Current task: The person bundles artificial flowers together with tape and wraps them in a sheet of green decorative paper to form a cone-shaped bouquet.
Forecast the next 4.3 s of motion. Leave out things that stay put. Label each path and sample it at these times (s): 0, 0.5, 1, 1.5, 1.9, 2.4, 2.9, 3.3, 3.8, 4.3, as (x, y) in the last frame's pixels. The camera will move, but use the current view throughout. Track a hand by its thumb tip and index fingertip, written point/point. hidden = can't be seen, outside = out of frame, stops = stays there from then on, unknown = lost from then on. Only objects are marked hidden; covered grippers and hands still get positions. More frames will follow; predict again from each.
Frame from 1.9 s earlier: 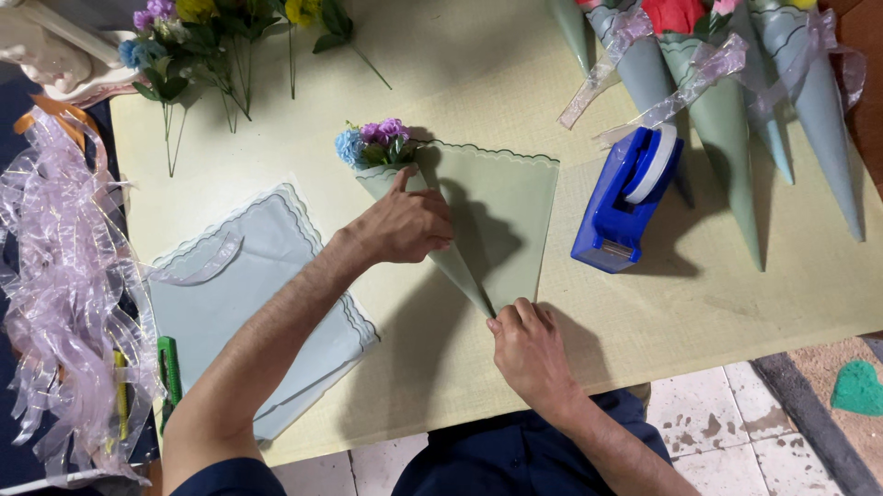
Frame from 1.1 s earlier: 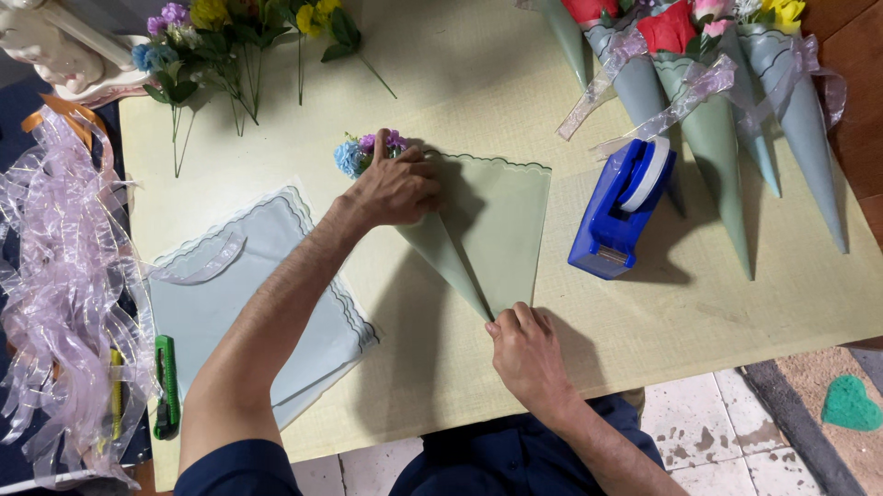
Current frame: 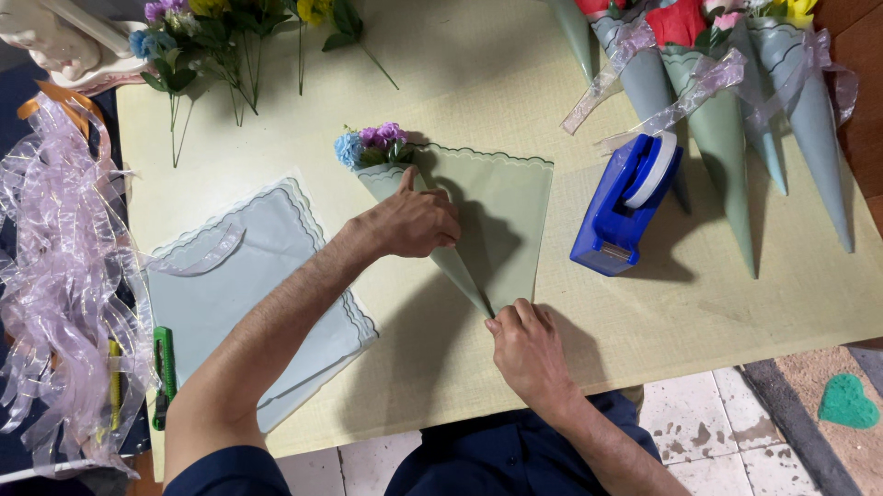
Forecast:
small piece of clear tape: hidden hidden hidden hidden (625, 240) (619, 258) (610, 263) (514, 316) (488, 312) (480, 302)
right hand: (492, 322)/(504, 332) (485, 326)/(504, 333) (498, 330)/(509, 328) (624, 233)/(623, 236) (627, 239)/(629, 245) (618, 262)/(616, 265) (604, 264)/(608, 271) (513, 325)/(515, 322) (495, 315)/(487, 314) (490, 320)/(485, 296)

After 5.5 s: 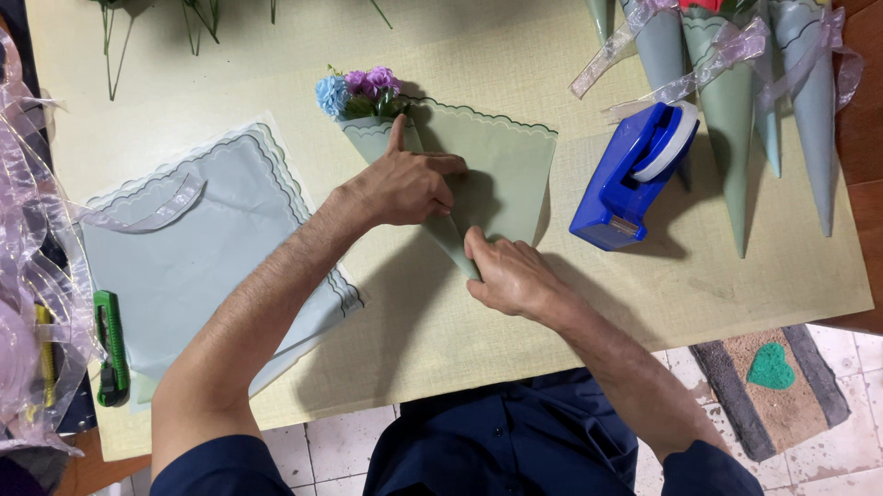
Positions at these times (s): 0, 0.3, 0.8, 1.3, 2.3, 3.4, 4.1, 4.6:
blue and purple flower bouquet in green paper: (451, 172) (452, 172) (453, 173) (453, 173) (451, 175) (461, 172) (443, 161) (424, 161)
left hand: (446, 213)/(448, 216) (447, 212)/(446, 215) (448, 213)/(446, 213) (449, 212)/(446, 215) (449, 207)/(449, 208) (437, 205)/(423, 122) (441, 198)/(409, 120) (436, 194)/(407, 118)
right hand: (475, 286)/(476, 260) (481, 290)/(478, 268) (494, 284)/(487, 275) (491, 284)/(491, 287) (484, 277)/(501, 263) (495, 152)/(510, 132) (461, 106)/(438, 109) (427, 100)/(400, 65)

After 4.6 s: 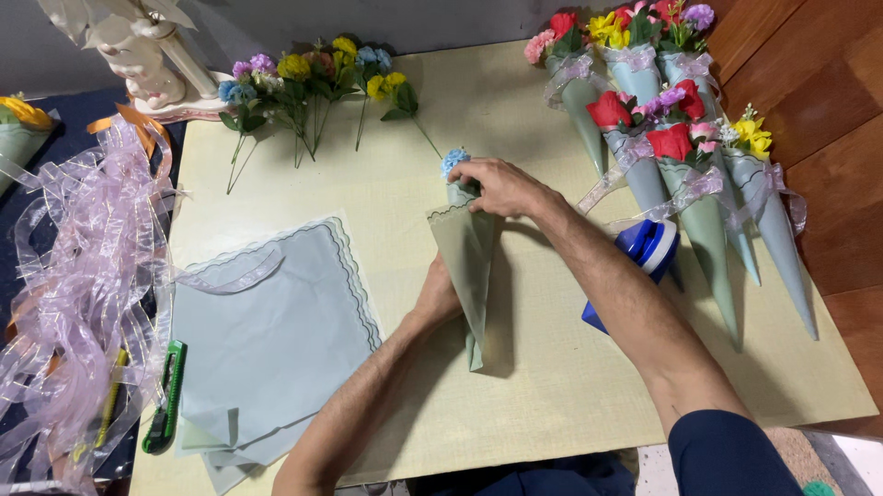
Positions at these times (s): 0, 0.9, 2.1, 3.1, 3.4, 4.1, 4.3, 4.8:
blue and purple flower bouquet in green paper: (466, 251) (462, 226) (471, 219) (470, 216) (475, 215) (477, 212) (476, 206) (475, 218)
left hand: (475, 275)/(456, 219) (441, 302)/(440, 306) (443, 308)/(444, 311) (428, 295)/(438, 310) (426, 297)/(437, 308) (430, 304)/(438, 312) (432, 311)/(437, 318) (432, 315)/(440, 318)
right hand: (471, 207)/(453, 183) (480, 180)/(487, 158) (506, 177)/(502, 154) (519, 178)/(517, 156) (517, 175)/(525, 153) (521, 168)/(528, 142) (523, 166)/(529, 140) (519, 176)/(522, 169)

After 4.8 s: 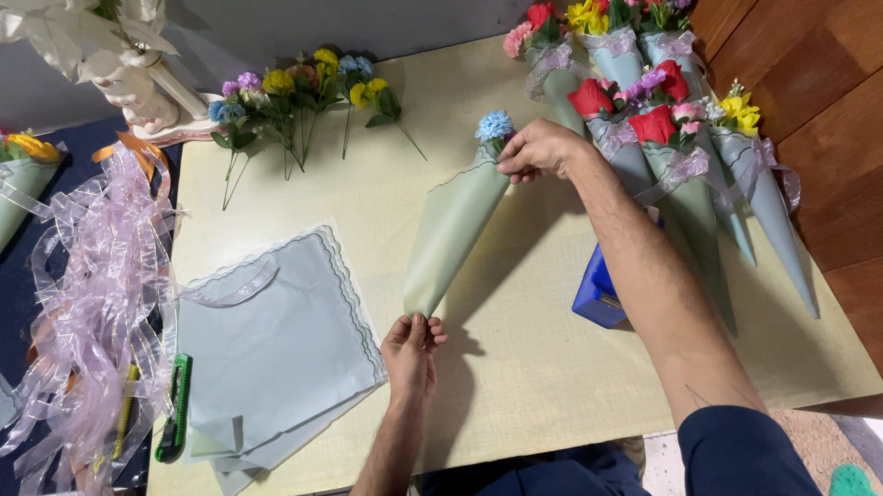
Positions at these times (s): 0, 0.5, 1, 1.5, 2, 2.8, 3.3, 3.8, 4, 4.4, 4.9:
blue and purple flower bouquet in green paper: (455, 216) (458, 213) (463, 214) (452, 209) (449, 195) (447, 163) (427, 177) (413, 189) (421, 190) (429, 196) (443, 217)
left hand: (418, 314)/(426, 317) (420, 315)/(427, 318) (426, 319)/(429, 326) (431, 322)/(432, 331) (430, 324)/(416, 321) (422, 307)/(420, 302) (439, 300)/(410, 265) (432, 240)/(385, 201) (450, 258)/(428, 204) (448, 261)/(456, 232) (471, 282)/(465, 270)
right hand: (498, 172)/(501, 164) (492, 163)/(507, 158) (493, 160)/(508, 161) (473, 150)/(494, 153) (469, 135)/(485, 145) (452, 108)/(472, 122) (428, 136)/(448, 146) (396, 165)/(418, 175) (398, 145)/(419, 154) (409, 133)/(432, 144) (445, 176)/(454, 173)

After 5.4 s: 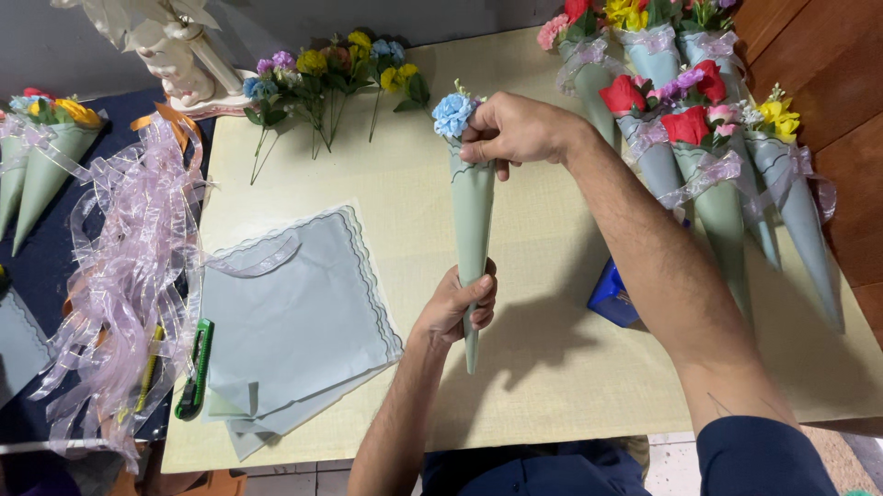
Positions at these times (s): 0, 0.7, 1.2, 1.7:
left hand: (493, 281)/(480, 289) (481, 279)/(494, 262) (477, 292)/(490, 278) (491, 290)/(502, 261)
right hand: (461, 157)/(469, 163) (449, 158)/(460, 164) (496, 209)/(455, 162) (480, 208)/(444, 142)

